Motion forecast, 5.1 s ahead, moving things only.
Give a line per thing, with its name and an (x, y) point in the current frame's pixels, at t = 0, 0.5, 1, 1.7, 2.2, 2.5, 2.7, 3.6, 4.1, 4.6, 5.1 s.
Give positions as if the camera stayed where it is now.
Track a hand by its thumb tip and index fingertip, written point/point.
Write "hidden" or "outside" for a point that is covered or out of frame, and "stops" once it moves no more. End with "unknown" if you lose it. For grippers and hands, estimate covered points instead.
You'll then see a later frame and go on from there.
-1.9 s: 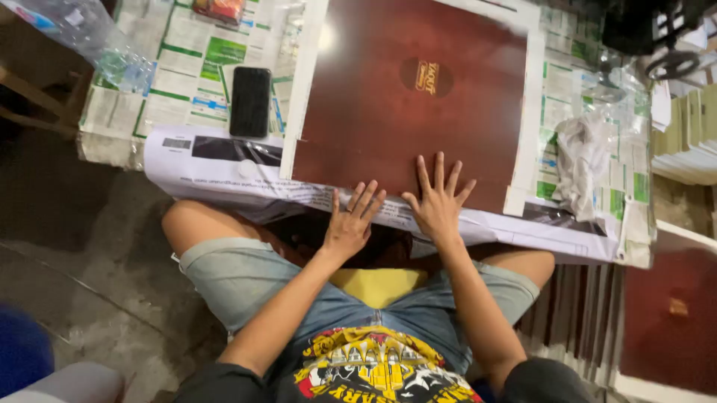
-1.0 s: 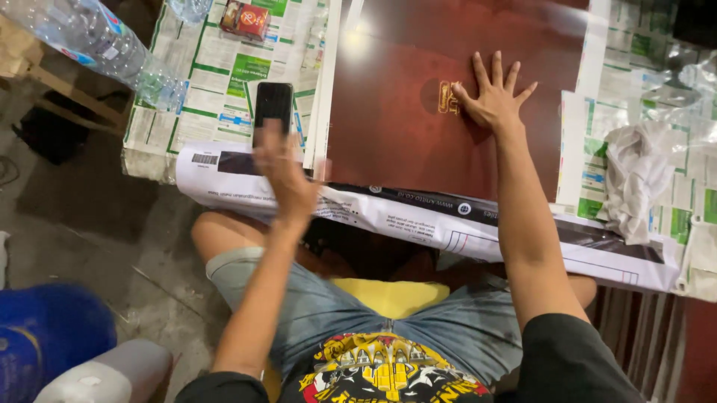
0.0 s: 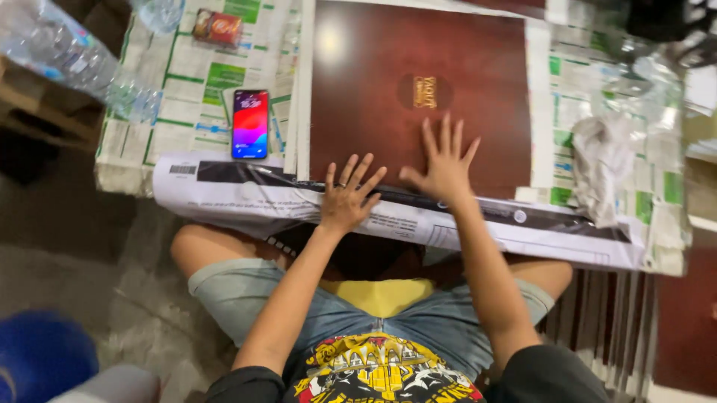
maroon printed sheet with gold logo: (423, 92) (440, 127) (453, 119) (449, 39) outside outside outside outside hidden hidden hidden
maroon printed sheet with gold logo: hidden hidden (428, 112) (428, 112) (428, 112) (428, 112) (428, 112) (428, 112) (437, 102) (437, 77) (451, 5)
left hand: (380, 196)/(384, 170) (375, 193)/(381, 177) (379, 212)/(380, 183) (377, 206)/(381, 183) (375, 203)/(382, 180) (375, 200)/(382, 177) (374, 200)/(381, 177) (373, 200)/(377, 184) (381, 222)/(381, 197) (381, 213)/(383, 191) (382, 212)/(385, 192)
right hand: (400, 175)/(428, 122) (426, 198)/(425, 168) (440, 165)/(442, 149) (415, 145)/(433, 109) (418, 103)/(437, 66) (421, 84)/(440, 48) (422, 70)/(444, 35) (417, 208)/(420, 170) (421, 193)/(427, 172) (410, 188)/(430, 154) (423, 114)/(445, 76)

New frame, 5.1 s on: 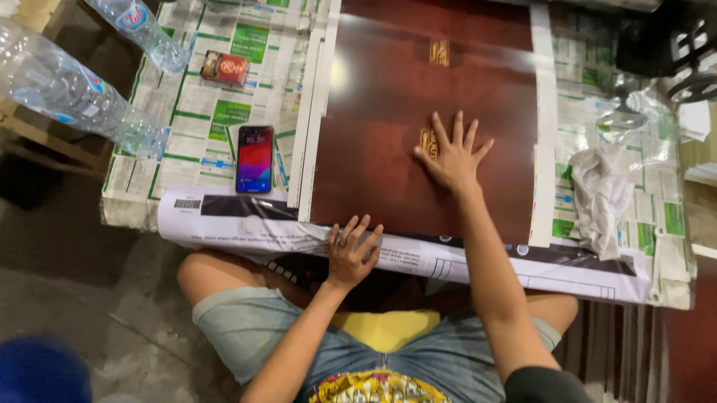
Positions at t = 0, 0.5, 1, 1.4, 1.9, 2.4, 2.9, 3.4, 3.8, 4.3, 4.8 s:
maroon printed sheet with gold logo: (439, 52) (431, 68) (474, 80) hidden hidden hidden hidden hidden hidden hidden hidden
maroon printed sheet with gold logo: (423, 168) (423, 168) (423, 168) (425, 181) (431, 183) (416, 174) (424, 162) (420, 147) (419, 129) hidden hidden
left hand: (377, 246)/(379, 227) (375, 259)/(378, 238) (374, 258)/(374, 234) (374, 270)/(376, 235) (381, 275)/(392, 260) (388, 281)/(392, 268) (402, 273)/(416, 248) (390, 256)/(402, 242) (391, 252)/(404, 240) (388, 252)/(399, 234) (392, 249)/(401, 232)
right hand: (416, 150)/(436, 115) (414, 125)/(437, 88) (389, 222)/(414, 172) (414, 243)/(409, 203) (417, 226)/(417, 223) (410, 243)/(398, 214) (447, 230)/(447, 207) (417, 209)/(430, 177) (416, 157)/(431, 125) unknown

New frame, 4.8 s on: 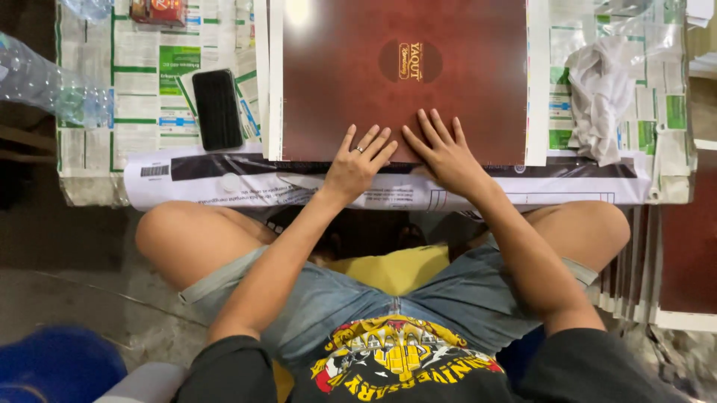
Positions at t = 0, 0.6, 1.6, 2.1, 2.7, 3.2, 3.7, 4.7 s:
maroon printed sheet with gold logo: (409, 62) (412, 23) outside hidden hidden hidden hidden hidden
maroon printed sheet with gold logo: hidden (395, 48) (395, 48) (395, 48) (398, 26) (397, 34) (396, 6) hidden
left hand: (385, 162)/(393, 142) (380, 161)/(389, 141) (369, 152)/(384, 131) (379, 152)/(383, 131) (385, 165)/(394, 146) (380, 163)/(392, 145) (375, 158)/(393, 139) (373, 151)/(384, 130)
right hand: (410, 171)/(406, 125) (397, 145)/(406, 105) (393, 21)/outside (419, 170)/(411, 120) (408, 146)/(414, 109) (408, 98)/(422, 55) (404, 44)/outside (415, 169)/(419, 109)

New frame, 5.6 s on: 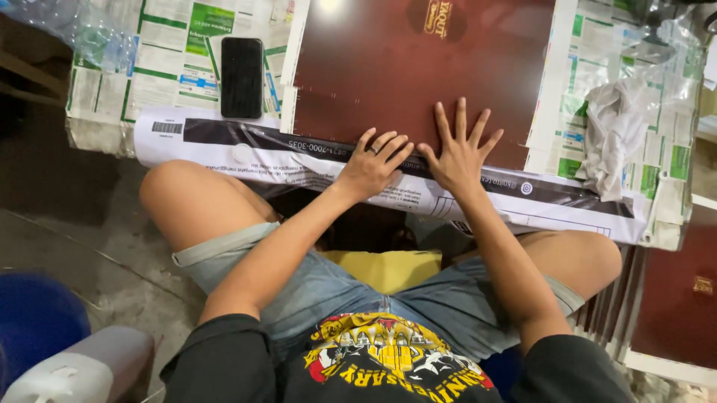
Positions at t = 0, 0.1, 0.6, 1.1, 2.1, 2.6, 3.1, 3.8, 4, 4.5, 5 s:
maroon printed sheet with gold logo: (435, 20) (440, 13) outside hidden hidden hidden hidden hidden hidden hidden hidden
maroon printed sheet with gold logo: (403, 125) (403, 125) (403, 125) (403, 125) (403, 125) (436, 30) (442, 11) outside outside hidden hidden
maroon printed sheet with gold logo: hidden hidden hidden hidden hidden (430, 64) (430, 64) (430, 64) (430, 64) (430, 64) (436, 34)
left hand: (399, 173)/(409, 146) (400, 173)/(410, 146) (400, 173)/(411, 146) (396, 163)/(409, 143) (389, 157)/(401, 139) (399, 178)/(410, 150) (398, 177)/(409, 150) (395, 163)/(402, 137) (395, 163)/(402, 138) (397, 161)/(401, 136) (396, 174)/(404, 154)
right hand: (417, 147)/(438, 107) (421, 132)/(443, 91) (438, 55)/(456, 17) (442, 16)/outside (429, 172)/(434, 131) (447, 148)/(447, 121) (426, 136)/(445, 95) (439, 52)/(464, 7) (442, 35)/outside (421, 159)/(438, 103) (451, 143)/(450, 125)

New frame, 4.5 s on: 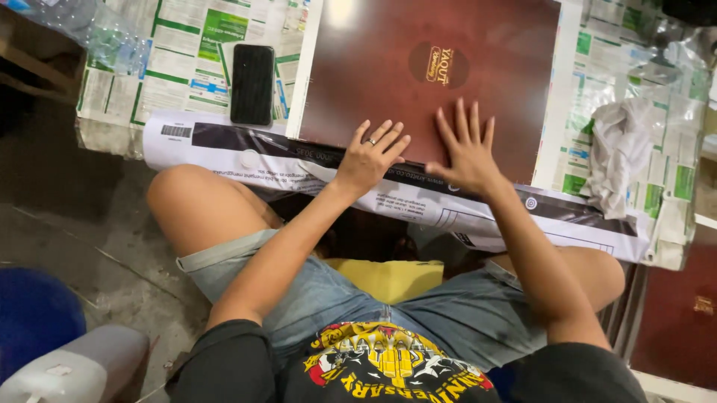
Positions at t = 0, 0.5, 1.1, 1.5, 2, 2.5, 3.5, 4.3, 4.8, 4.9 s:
maroon printed sheet with gold logo: (438, 65) (445, 39) (453, 12) (449, 11) (456, 5) hidden hidden hidden hidden hidden
maroon printed sheet with gold logo: hidden (438, 69) (438, 69) (438, 69) (438, 69) (438, 69) (448, 40) (451, 27) (504, 19) (545, 17)
left hand: (402, 161)/(407, 137) (401, 174)/(410, 155) (403, 173)/(410, 157) (403, 173)/(411, 157) (398, 170)/(410, 155) (396, 161)/(405, 145) (408, 185)/(422, 166) (407, 181)/(422, 165) (403, 177)/(422, 163) (401, 177)/(422, 159)
right hand: (426, 161)/(444, 106) (456, 146)/(456, 128) (429, 126)/(451, 86) (436, 78)/(459, 38) (445, 43)/(471, 3) (431, 163)/(452, 113) (436, 163)/(452, 127) (452, 78)/(471, 41) (456, 44)/(480, 8) (455, 49)/(481, 13)

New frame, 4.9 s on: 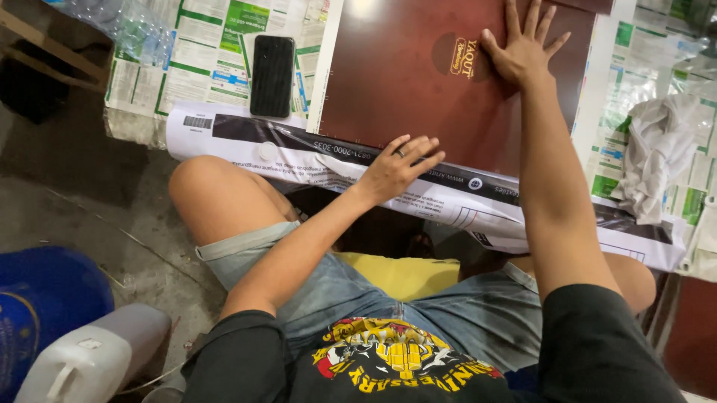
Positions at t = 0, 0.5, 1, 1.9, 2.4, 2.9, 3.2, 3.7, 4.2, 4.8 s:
maroon printed sheet with gold logo: (463, 58) (463, 58) (463, 58) (478, 44) (487, 45) (494, 7) outside hidden hidden hidden
maroon printed sheet with gold logo: hidden hidden hidden (453, 116) (453, 116) (453, 116) (453, 116) (453, 116) (620, 88) (549, 44)
left hand: (418, 170)/(440, 153) (422, 176)/(428, 144) (421, 173)/(429, 151) (428, 195)/(442, 173) (429, 196)/(443, 174) (426, 192)/(440, 170) (428, 190)/(441, 169) (427, 165)/(439, 139) (431, 181)/(443, 160) (430, 184)/(442, 157)
right hand: (481, 38)/outside (447, 165)/(472, 116) (456, 186)/(463, 145) (456, 171)/(482, 132) (478, 102)/(507, 62) (487, 43)/(521, 1) (472, 67)/(507, 21) (462, 178)/(479, 133) (510, 154)/(508, 132) (458, 167)/(483, 127)

